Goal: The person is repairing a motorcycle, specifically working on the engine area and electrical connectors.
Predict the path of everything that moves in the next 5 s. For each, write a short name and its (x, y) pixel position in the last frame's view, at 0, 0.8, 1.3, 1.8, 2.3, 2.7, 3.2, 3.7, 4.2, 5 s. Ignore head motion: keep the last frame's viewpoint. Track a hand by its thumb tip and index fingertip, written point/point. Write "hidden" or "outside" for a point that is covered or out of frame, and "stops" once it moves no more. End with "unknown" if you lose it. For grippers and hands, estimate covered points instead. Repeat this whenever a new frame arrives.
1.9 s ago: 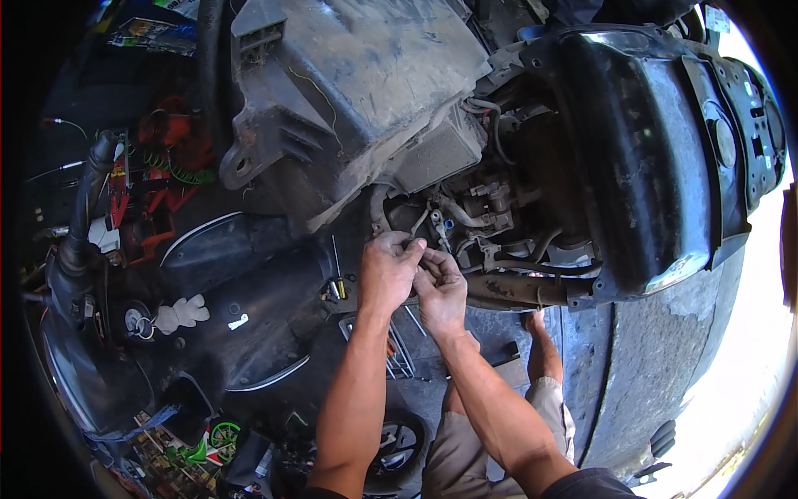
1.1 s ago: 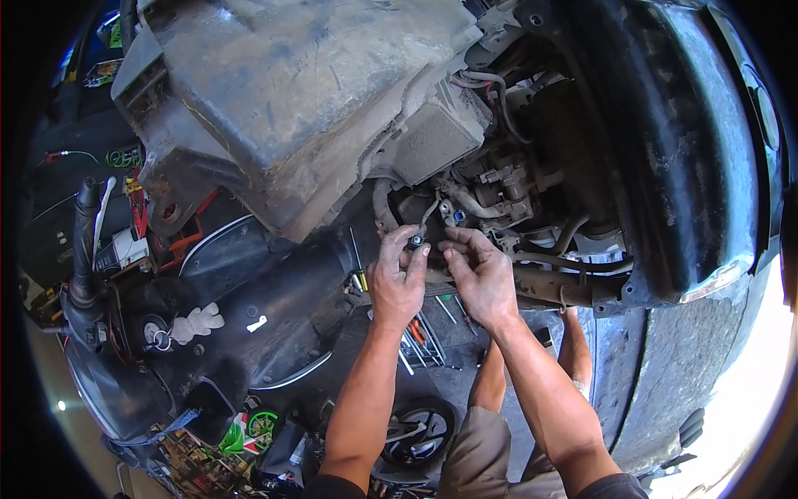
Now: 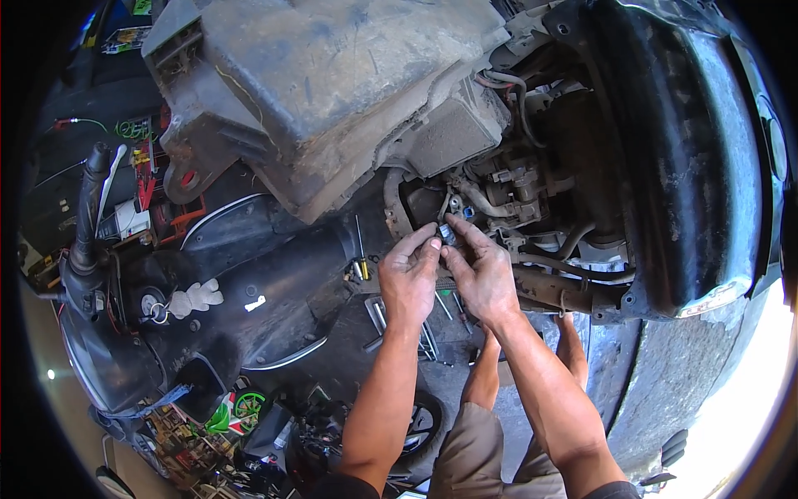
small grey electrical connector: (445, 232) (443, 242) (430, 238) (434, 235) (423, 240) (423, 240) (423, 240) (423, 240) (423, 240) hidden
left hand: (436, 240)/(433, 228) (408, 247)/(416, 248) (420, 343)/(416, 348) (419, 338)/(414, 343) (411, 333)/(407, 344) (561, 383)/(561, 353) (431, 339)/(430, 351) (462, 390)/(458, 391) (454, 382)/(451, 387) (474, 318)/(462, 317)
right hand: (447, 250)/(454, 218) (449, 255)/(448, 225) (437, 251)/(441, 225) (445, 247)/(446, 227) (439, 324)/(446, 323) (540, 331)/(519, 334) (607, 307)/(605, 302) (603, 304)/(604, 294) (579, 310)/(580, 304) (570, 285)/(571, 279)

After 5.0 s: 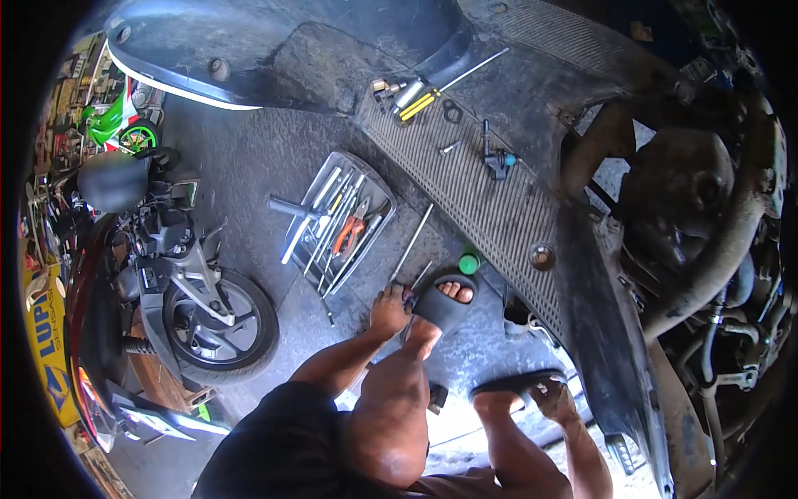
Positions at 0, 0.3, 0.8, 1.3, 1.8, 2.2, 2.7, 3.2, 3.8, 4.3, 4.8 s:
green plastic bottle: (469, 262) (469, 262) (469, 262) (469, 262) (447, 255) (360, 199) (295, 160) (294, 168) (275, 177) stops
steel T-handle socket wrench: (413, 243) (416, 227) (414, 206) (335, 216) (331, 225) stops
dark-handled screwdriver: (414, 284) (400, 261) (410, 232) (333, 248) hidden hidden hidden hidden hidden hidden hidden
left hand: (410, 305)/(400, 290) (402, 268)/(391, 257) (412, 253)/(404, 245) (339, 263)/(334, 256) (430, 278)/(418, 248) (410, 195)/(392, 179) (307, 152)/(293, 156) (302, 155)/(290, 159) (391, 426)/(417, 409) (418, 433)/(439, 424) (402, 277)/(394, 276)
right hand: (529, 389)/(534, 386) (519, 378)/(521, 376) (532, 369)/(538, 367) (520, 370)/(527, 367) (462, 252)/(483, 239) (435, 294)/(462, 264) (559, 334)/(549, 329) (544, 297)/(539, 294) (538, 394)/(560, 369) (496, 437)/(506, 403) (499, 424)/(516, 389)

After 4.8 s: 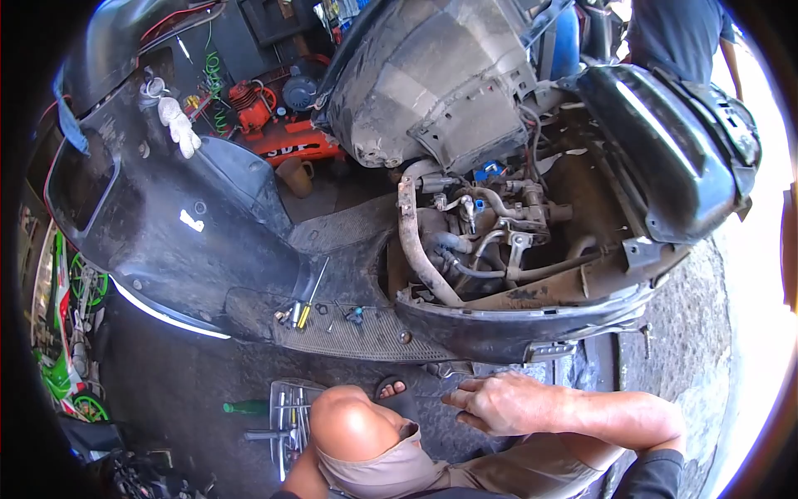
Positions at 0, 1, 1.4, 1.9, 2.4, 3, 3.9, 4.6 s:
small grey electrical connector: (440, 202) (431, 204) (440, 198) (449, 191) (456, 191) (456, 192) (447, 190) (440, 195)
left hand: (355, 419)/(350, 423) (426, 220)/(438, 192) (439, 215)/(441, 192) (453, 208)/(446, 184) (450, 208)/(446, 190) (446, 205)/(449, 191) (435, 189)/(434, 181) (436, 181)/(435, 173)
right hand: (458, 424)/(448, 402) (461, 421)/(456, 403) (457, 359)/(453, 331) (468, 207)/(474, 190) (469, 196)/(470, 195) (468, 202)/(458, 184) (449, 204)/(457, 187) (448, 206)/(449, 190)

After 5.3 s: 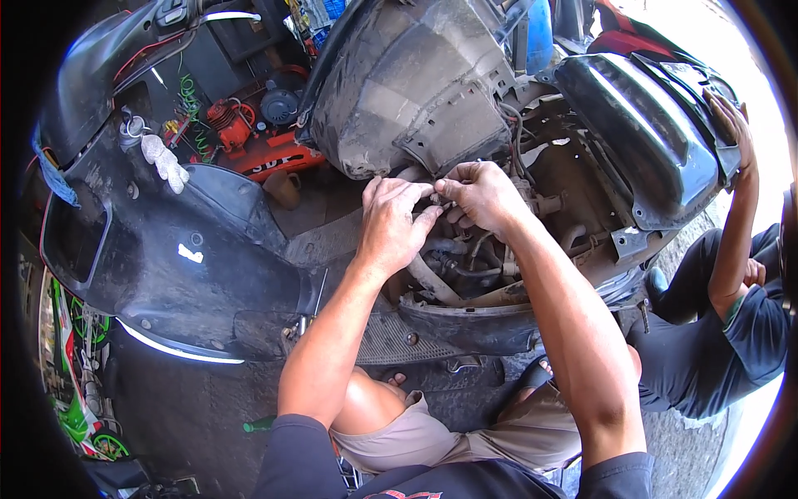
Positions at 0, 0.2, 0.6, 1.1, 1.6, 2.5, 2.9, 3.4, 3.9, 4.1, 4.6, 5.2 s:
small grey electrical connector: (440, 198) (439, 191) (449, 190) (463, 195) (446, 188) (449, 191) (450, 190) (452, 189) (444, 188) stops
left hand: (434, 212)/(428, 191) (430, 200)/(424, 184) (445, 203)/(443, 174) (462, 205)/(457, 187) (454, 196)/(445, 182) (447, 200)/(438, 189) (443, 196)/(438, 188) (439, 197)/(436, 191) (435, 195)/(431, 190) (434, 190)/(431, 183) (437, 188)/(436, 180) (430, 182)/(426, 175)
right hand: (436, 185)/(441, 191) (452, 191)/(460, 191) (460, 191)/(466, 188) (435, 80)/(452, 88) (476, 208)/(487, 214) (468, 382)/(472, 379) (457, 194)/(445, 169) (456, 194)/(452, 175) (450, 189)/(445, 173) (448, 185)/(450, 168) (445, 199)/(445, 170) (445, 197)/(449, 165)

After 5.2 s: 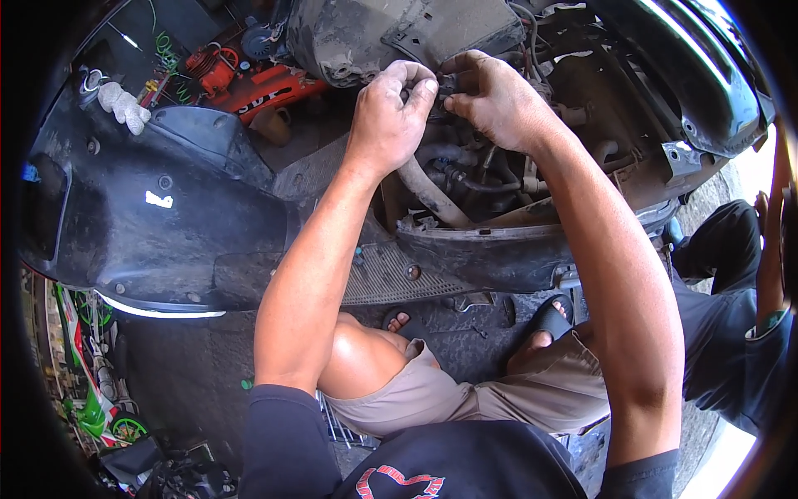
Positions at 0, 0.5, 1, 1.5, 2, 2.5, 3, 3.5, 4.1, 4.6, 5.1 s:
left hand: (430, 83)/(425, 76) (431, 83)/(431, 81) (424, 76)/(426, 75) (427, 80)/(428, 69) (438, 97)/(428, 80) (455, 98)/(438, 79) (464, 94)/(442, 75) (471, 105)/(466, 79) (437, 92)/(435, 83) (427, 81)/(424, 80) (442, 78)/(438, 80)
right hand: (449, 100)/(452, 67) (451, 102)/(449, 72) (449, 113)/(432, 92) (437, 100)/(436, 90) (456, 85)/(451, 82) (462, 77)/(451, 70) (457, 50)/(434, 44) unknown

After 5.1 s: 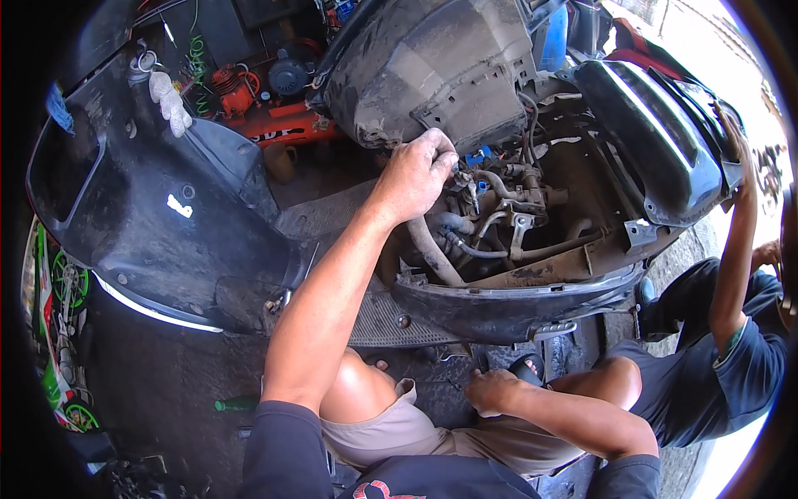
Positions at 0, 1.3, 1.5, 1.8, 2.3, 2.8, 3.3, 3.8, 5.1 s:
small grey electrical connector: (451, 166) (438, 156) (431, 161) (434, 160) (436, 168) (435, 171) (436, 173) (435, 161) (430, 163)
left hand: (452, 157)/(449, 157) (429, 164)/(434, 142) (428, 165)/(436, 142) (427, 165)/(438, 144) (429, 175)/(440, 160) (427, 179)/(442, 162) (427, 183)/(440, 166) (431, 166)/(429, 141) (421, 174)/(404, 160)
right hand: (476, 400)/(475, 396) (482, 167)/(485, 162) (474, 207)/(474, 205) (470, 376)/(467, 376) (465, 386)/(455, 382) (457, 392)/(454, 388) (449, 362)/(450, 354) (445, 179)/(447, 166) (447, 179)/(436, 156)

